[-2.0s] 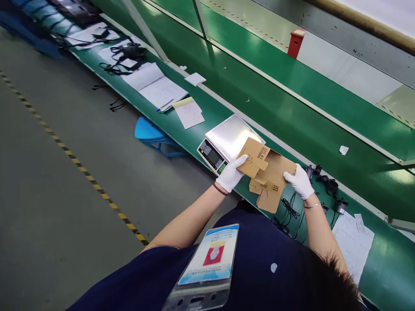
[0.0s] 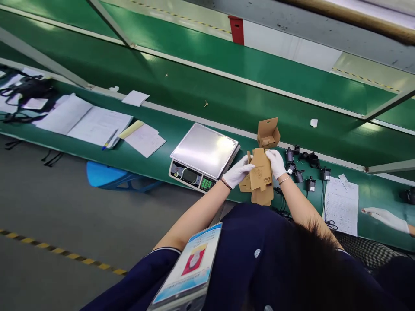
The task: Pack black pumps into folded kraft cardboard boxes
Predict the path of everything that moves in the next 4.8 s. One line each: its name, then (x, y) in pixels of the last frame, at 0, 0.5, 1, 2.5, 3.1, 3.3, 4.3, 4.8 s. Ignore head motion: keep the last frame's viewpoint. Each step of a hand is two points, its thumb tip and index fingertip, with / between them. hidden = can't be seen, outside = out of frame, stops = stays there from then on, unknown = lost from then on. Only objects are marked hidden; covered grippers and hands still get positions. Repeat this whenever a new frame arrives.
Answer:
kraft cardboard box: (260, 170) (267, 170) (270, 171) (259, 157) (244, 159) (251, 155) (272, 144) (272, 144)
kraft cardboard box: (261, 195) (261, 195) (261, 195) (261, 195) (261, 195) (261, 195) (259, 180) (257, 184)
left hand: (255, 166)/(256, 159) (247, 143)/(248, 153) (249, 144)/(251, 155) (241, 150)/(235, 139) (215, 150)/(222, 145) unknown

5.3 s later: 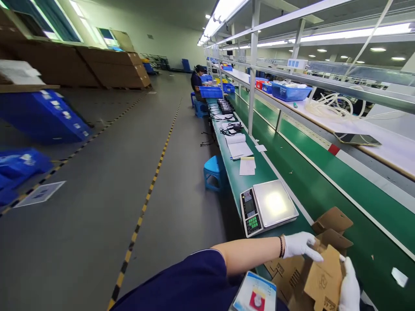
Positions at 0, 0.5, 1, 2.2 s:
kraft cardboard box: (322, 278) (329, 260) (327, 259) (328, 230)
left hand: (325, 268)/(316, 254) (324, 222)/(314, 228) (330, 235)/(332, 235) (308, 215)/(310, 209)

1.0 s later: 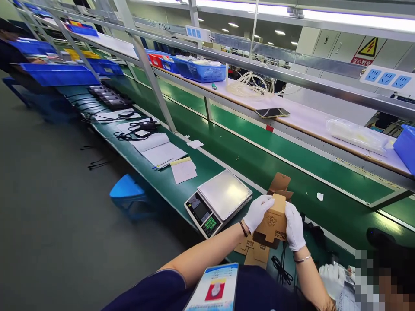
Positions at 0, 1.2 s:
kraft cardboard box: (272, 221) (270, 198)
left hand: (273, 201)/(276, 200) (253, 194)/(255, 188)
right hand: (287, 206)/(282, 202) (301, 214)/(295, 207)

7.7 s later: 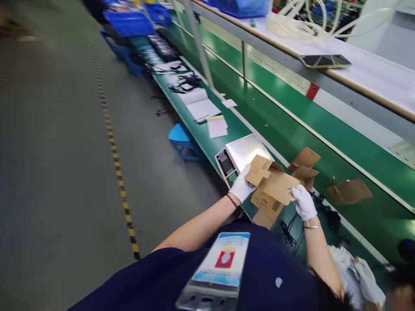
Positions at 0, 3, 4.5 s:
kraft cardboard box: (271, 180) (334, 179) (334, 179)
kraft cardboard box: (267, 208) (293, 204) (285, 186)
left hand: (252, 165)/(260, 166) (296, 190)/(290, 184) (277, 173)/(281, 172)
right hand: (292, 190)/(293, 191) (320, 187)/(307, 181) (318, 190)/(314, 183)

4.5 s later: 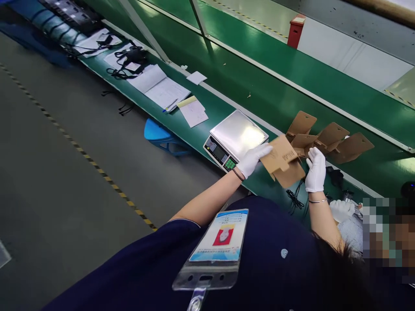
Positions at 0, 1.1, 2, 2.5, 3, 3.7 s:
kraft cardboard box: (283, 161) (279, 157) (272, 160) stops
black pump with cord: hidden hidden hidden (319, 160) (342, 199) outside
left hand: (272, 149)/(275, 147) (257, 152)/(264, 147) (267, 161)/(262, 152) (259, 176)/(258, 165) (264, 182)/(268, 174) (259, 202)/(263, 197)
right hand: (318, 156)/(312, 149) (300, 165)/(304, 159) (312, 175)/(321, 171) (308, 164)/(320, 155) (345, 196)/(358, 193) outside/(331, 295)

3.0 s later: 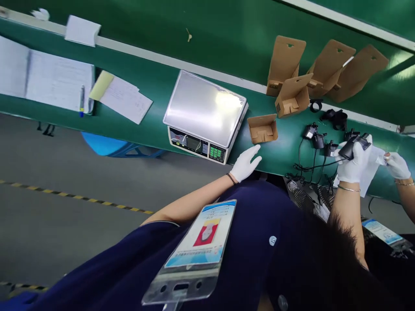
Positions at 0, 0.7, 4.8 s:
black pump with cord: (351, 148) (346, 256) outside
left hand: (260, 158)/(261, 147) (262, 178)/(264, 170) (290, 255)/(292, 238)
right hand: (356, 146)/(367, 136) (350, 262)/(350, 234) outside

